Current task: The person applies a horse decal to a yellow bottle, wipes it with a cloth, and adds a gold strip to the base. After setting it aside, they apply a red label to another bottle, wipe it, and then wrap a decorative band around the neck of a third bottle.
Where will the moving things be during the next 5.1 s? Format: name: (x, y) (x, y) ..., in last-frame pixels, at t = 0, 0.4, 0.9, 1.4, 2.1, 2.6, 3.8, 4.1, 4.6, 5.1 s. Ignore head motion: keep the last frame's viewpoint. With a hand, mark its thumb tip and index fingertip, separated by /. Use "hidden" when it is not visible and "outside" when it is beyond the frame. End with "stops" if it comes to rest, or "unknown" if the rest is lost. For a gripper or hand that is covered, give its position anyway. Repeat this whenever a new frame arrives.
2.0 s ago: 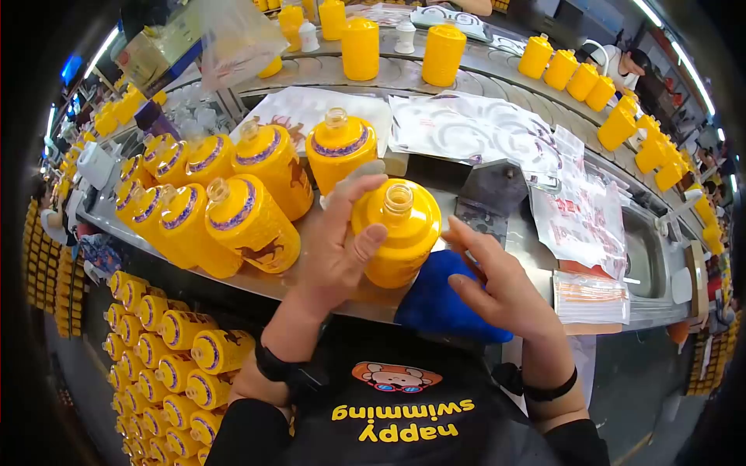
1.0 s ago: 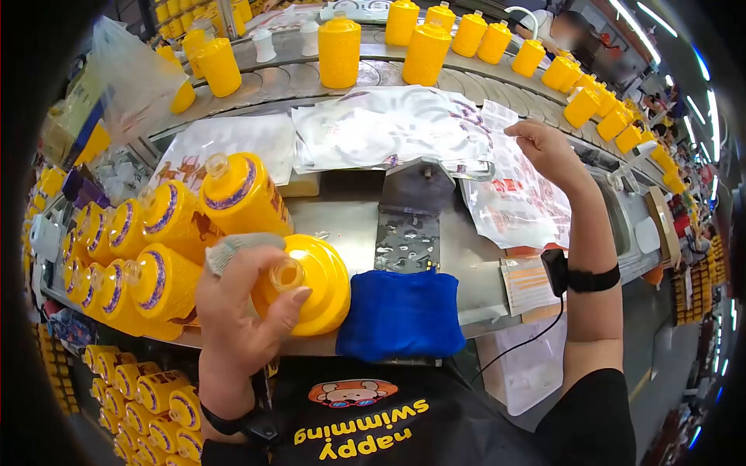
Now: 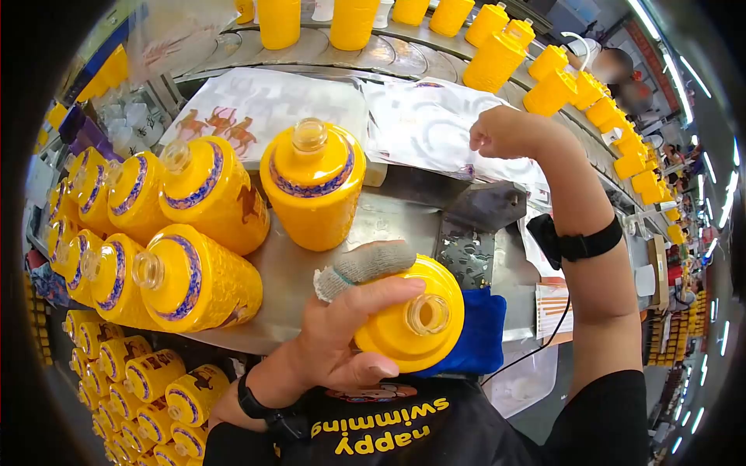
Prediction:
yellow bottle with clear neck: (410, 315) (416, 314) (419, 317) (414, 310) (386, 308) stops
white backing sheet: (441, 130) (441, 130) (409, 124) (486, 123) (538, 127) (535, 96) (590, 111) (621, 124) (585, 69) (558, 52)
purple patterned band decal: hidden hidden hidden hidden hidden (573, 112) (651, 134) (668, 144) (629, 67) (595, 33)
purple patterned band decal: hidden hidden hidden hidden hidden (578, 178) (622, 210) (625, 210) (549, 120) (514, 154)
small red text decal: hidden hidden hidden hidden hidden hidden (637, 123) (652, 129) (608, 53) (574, 21)
small red text decal: hidden hidden hidden hidden hidden (574, 74) (654, 85) hidden hidden hidden
left hand: (395, 386)/(412, 290) (402, 372)/(417, 286) (400, 371)/(421, 287) (403, 375)/(418, 287) (597, 133)/(551, 60) (607, 70)/(596, 64) (685, 79)/(678, 79) unknown
right hand: (479, 150)/(475, 145) (406, 123)/(411, 120) (363, 93)/(379, 91) (489, 55)/(489, 63) (613, 53)/(603, 54) (608, 108)/(614, 84) (650, 185)/(646, 168) (598, 186)/(597, 183) (555, 137)/(553, 126) (529, 160)/(533, 155)

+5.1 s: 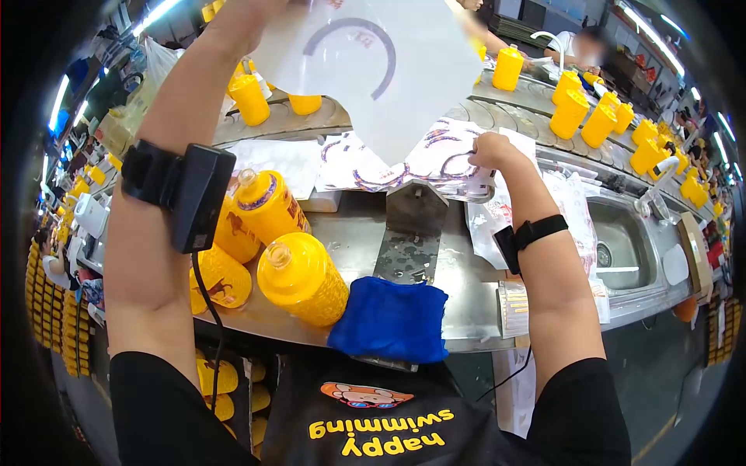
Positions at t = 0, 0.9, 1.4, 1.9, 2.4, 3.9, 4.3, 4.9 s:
white backing sheet: (375, 64) (428, 79) (481, 82) (491, 102) (503, 123) (522, 184) (543, 217) (574, 258)
purple patterned band decal: (379, 31) (431, 81) (506, 80) (495, 89) (415, 40) (276, 262) stops
small red text decal: (360, 37) (417, 94) (482, 76) (474, 85) (471, 68) (490, 132) (521, 165) (560, 208)
small red text decal: hidden (406, 43) (501, 19) (522, 38) (547, 73) (573, 132) (603, 177) (618, 234)
left hand: outside (403, 8)/(407, 2) (409, 39)/(417, 45) (428, 31)/(441, 32) (326, 9)/(336, 8) (273, 171)/(273, 163) (536, 175)/(523, 168) (559, 207)/(555, 201)
right hand: (470, 162)/(479, 157) (472, 61)/(467, 57) (552, 68)/(536, 61) (563, 95)/(550, 82) (572, 128)/(560, 114) (596, 191)/(581, 169) (609, 237)/(598, 213) (618, 282)/(615, 262)

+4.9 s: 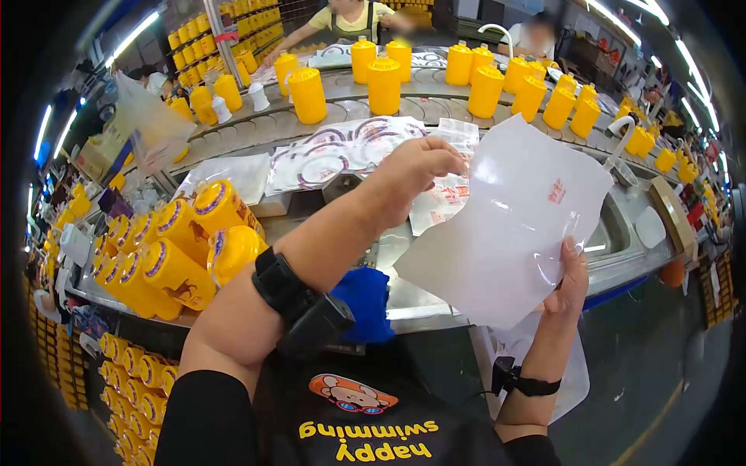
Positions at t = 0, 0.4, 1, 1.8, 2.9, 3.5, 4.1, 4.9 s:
white backing sheet: (513, 224) (535, 229) (544, 222) (533, 207) (533, 221) (600, 274) (542, 358) (542, 358)
small red text decal: (557, 191) (584, 213) (591, 222) (544, 169) (524, 135) hidden hidden hidden
left hand: (463, 165)/(462, 162) (370, 139)/(364, 133) (352, 159)/(353, 143) (546, 173)/(542, 128) (515, 132)/(509, 130) (365, 161)/(362, 155) (383, 106)/(381, 103) (274, 96)/(297, 56)
right hand: (566, 239)/(561, 221) (586, 263)/(588, 244) (591, 273)/(589, 262) (577, 217)/(570, 202) (580, 245)/(576, 230) (638, 321)/(637, 308) (580, 366)/(569, 366) (547, 270)/(543, 252)

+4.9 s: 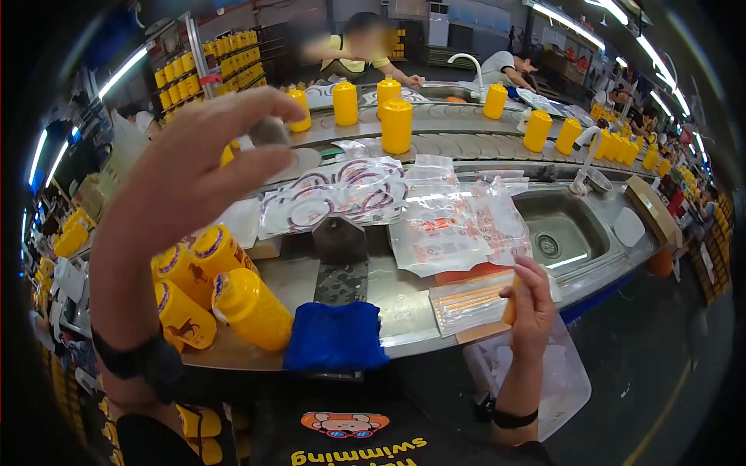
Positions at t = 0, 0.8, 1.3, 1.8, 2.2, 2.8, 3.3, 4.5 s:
purple patterned band decal: (220, 289) (220, 289) (231, 303) (225, 296) (214, 281) (516, 187) hidden (229, 274)
left hand: (281, 163)/(293, 124) (215, 321)/(208, 301) (206, 321)/(212, 296) (204, 297)/(218, 264) (222, 308)/(213, 267) (226, 300)/(224, 260) (220, 307)/(224, 273) (220, 307)/(214, 266)
right hand: (522, 284)/(516, 268) (241, 302)/(247, 288) (239, 300)/(240, 297) (230, 306)/(231, 298) (226, 308)/(228, 302) (525, 178)/(524, 181) (546, 263)/(551, 265) (231, 287)/(235, 283)

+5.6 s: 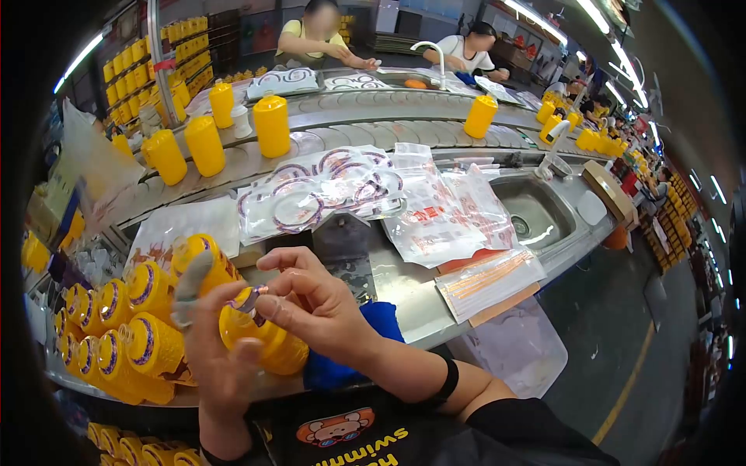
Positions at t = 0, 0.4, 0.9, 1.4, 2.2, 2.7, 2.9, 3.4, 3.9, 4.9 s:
purple patterned band decal: (249, 299) (241, 308) (258, 318) (263, 326) (273, 325) (270, 334) (270, 333) (271, 327) stops
left hand: (243, 328)/(232, 298) (250, 314)/(236, 307) (236, 331)/(233, 317) (250, 359)/(244, 347) (255, 365)/(243, 358) (243, 353)/(228, 346) (246, 351)/(232, 342) (239, 341)/(219, 314) (237, 339)/(223, 304) (242, 344)/(224, 309)
right hand: (263, 307)/(259, 303) (262, 310)/(262, 303) (270, 308)/(270, 300) (278, 338)/(276, 329) (289, 340)/(290, 333) (281, 327)/(284, 303) (265, 340)/(260, 292) stops

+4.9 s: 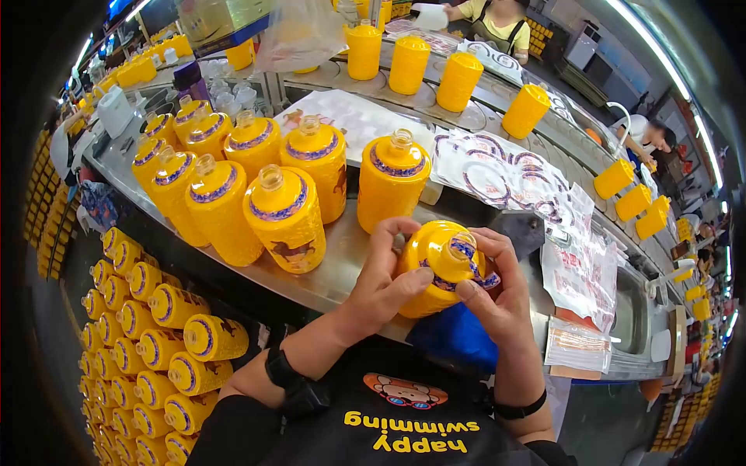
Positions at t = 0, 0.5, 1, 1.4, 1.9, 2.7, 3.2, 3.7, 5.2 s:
purple patterned band decal: (469, 280) (462, 279) (455, 279) (453, 273) (462, 283) (461, 278) stops
left hand: (426, 276)/(417, 229) (408, 284)/(396, 255) (422, 268)/(403, 236) (420, 252)/(411, 218) (440, 270)/(421, 225) (437, 271)/(419, 228) (436, 268)/(419, 230) (432, 262)/(417, 229) (433, 270)/(419, 224)
right hand: (456, 286)/(470, 240) (442, 279)/(470, 243) (456, 282)/(471, 251) (459, 261)/(476, 260) (497, 258)/(492, 226) (459, 285)/(473, 229) (459, 281)/(472, 229) (455, 281)/(473, 226) (487, 289)/(495, 280)

